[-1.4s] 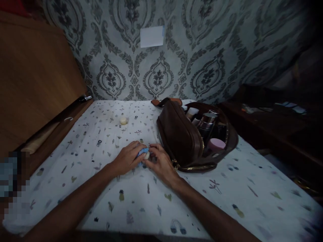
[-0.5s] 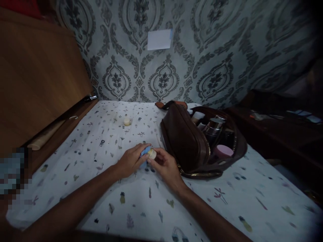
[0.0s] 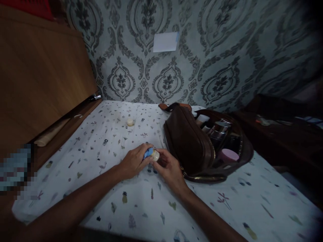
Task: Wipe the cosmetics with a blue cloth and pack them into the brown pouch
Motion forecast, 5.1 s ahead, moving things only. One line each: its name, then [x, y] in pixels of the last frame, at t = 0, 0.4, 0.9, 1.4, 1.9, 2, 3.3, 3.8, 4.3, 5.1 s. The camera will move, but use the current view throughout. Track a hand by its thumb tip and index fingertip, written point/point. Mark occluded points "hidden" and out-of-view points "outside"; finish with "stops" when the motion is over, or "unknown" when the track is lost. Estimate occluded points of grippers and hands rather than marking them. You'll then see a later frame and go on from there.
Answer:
left hand: [152, 156]/[154, 149] [152, 153]/[151, 155] [154, 160]/[156, 149] [154, 153]/[149, 155] [154, 156]/[155, 151] [154, 156]/[155, 151] [152, 155]/[151, 144] [152, 162]/[154, 147] stops
right hand: [150, 159]/[152, 153] [151, 163]/[152, 157] [152, 160]/[154, 153] [152, 161]/[152, 150] [156, 154]/[152, 149] [156, 154]/[152, 149] unknown

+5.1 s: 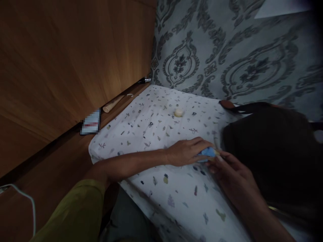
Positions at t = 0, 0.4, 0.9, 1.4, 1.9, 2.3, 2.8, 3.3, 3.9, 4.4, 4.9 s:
blue cloth: [207, 153] [212, 156] [208, 154] [205, 157] [211, 153] [215, 152] [246, 152] outside outside [315, 173] [314, 174]
small cream jar with yellow lid: [217, 155] [220, 159] [214, 159] [212, 161] [218, 157] [230, 156] [265, 161] outside outside hidden hidden
left hand: [212, 158]/[214, 149] [217, 164]/[222, 151] [213, 157]/[221, 152] [209, 161]/[214, 153] [228, 160]/[213, 149] [223, 158]/[222, 143] [266, 159]/[251, 141] outside outside outside outside
right hand: [211, 156]/[215, 153] [223, 152]/[214, 156] [232, 156]/[218, 157] [252, 159]/[220, 160] [259, 164]/[226, 160] [315, 170]/[249, 162] outside/[301, 169] outside outside outside outside/[317, 133]

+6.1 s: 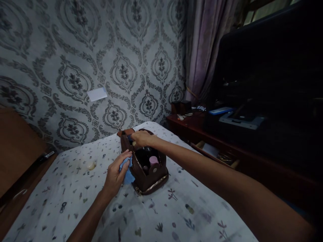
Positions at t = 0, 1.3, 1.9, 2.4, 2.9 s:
blue cloth: [127, 171] [104, 178] [90, 182] [90, 185] hidden
left hand: [128, 161]/[132, 156] [102, 165]/[105, 166] [84, 173]/[86, 166] [89, 171]/[90, 161] [93, 170]/[96, 164]
right hand: [136, 148]/[134, 143] [107, 196]/[112, 200] [102, 188]/[102, 189] [101, 190]/[102, 191] [103, 184]/[104, 185]

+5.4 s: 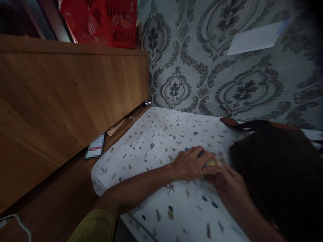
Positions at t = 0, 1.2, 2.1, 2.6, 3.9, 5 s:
blue cloth: [201, 156] [196, 154] [206, 164] [197, 160] [207, 164] [207, 165]
small cream jar with yellow lid: [211, 163] [211, 160] [211, 164] [209, 160] [216, 158] [214, 158]
left hand: [219, 169]/[213, 159] [193, 150]/[198, 147] [213, 155]/[206, 160] [201, 149]/[199, 152] [212, 151]/[204, 152] [218, 163]/[214, 153]
right hand: [212, 160]/[209, 162] [220, 163]/[217, 157] [211, 166]/[214, 163] [218, 163]/[214, 157] [218, 162]/[223, 158] [225, 160]/[215, 163]

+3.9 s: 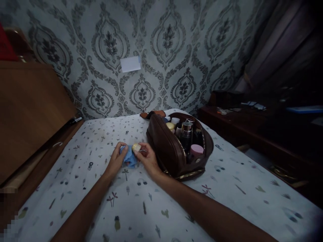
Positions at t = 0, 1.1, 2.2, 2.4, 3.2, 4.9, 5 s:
small cream jar with yellow lid: [136, 148] [135, 148] [135, 150] [136, 151] hidden [133, 158] [136, 154]
left hand: [128, 146]/[127, 148] [134, 153]/[133, 145] [135, 156]/[135, 147] [136, 156]/[136, 147] [132, 151]/[130, 144] [127, 145]/[126, 149] [130, 145]/[130, 150]
right hand: [134, 151]/[138, 146] [137, 148]/[136, 152] [138, 147]/[138, 153] [138, 147]/[138, 153] [135, 149]/[135, 150] [128, 165]/[127, 151] [130, 161]/[131, 147]

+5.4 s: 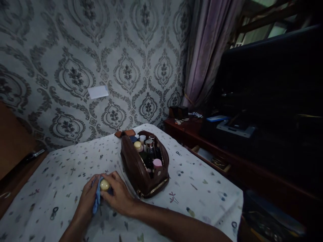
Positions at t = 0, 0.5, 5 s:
blue cloth: [97, 196] [98, 197] [73, 188]
small cream jar with yellow lid: [105, 185] [137, 152] [141, 150]
left hand: [101, 175]/[102, 176] [100, 189]/[100, 187] [113, 147]/[115, 148]
right hand: [101, 196]/[98, 178] [135, 157]/[132, 148] [158, 121]/[154, 125]

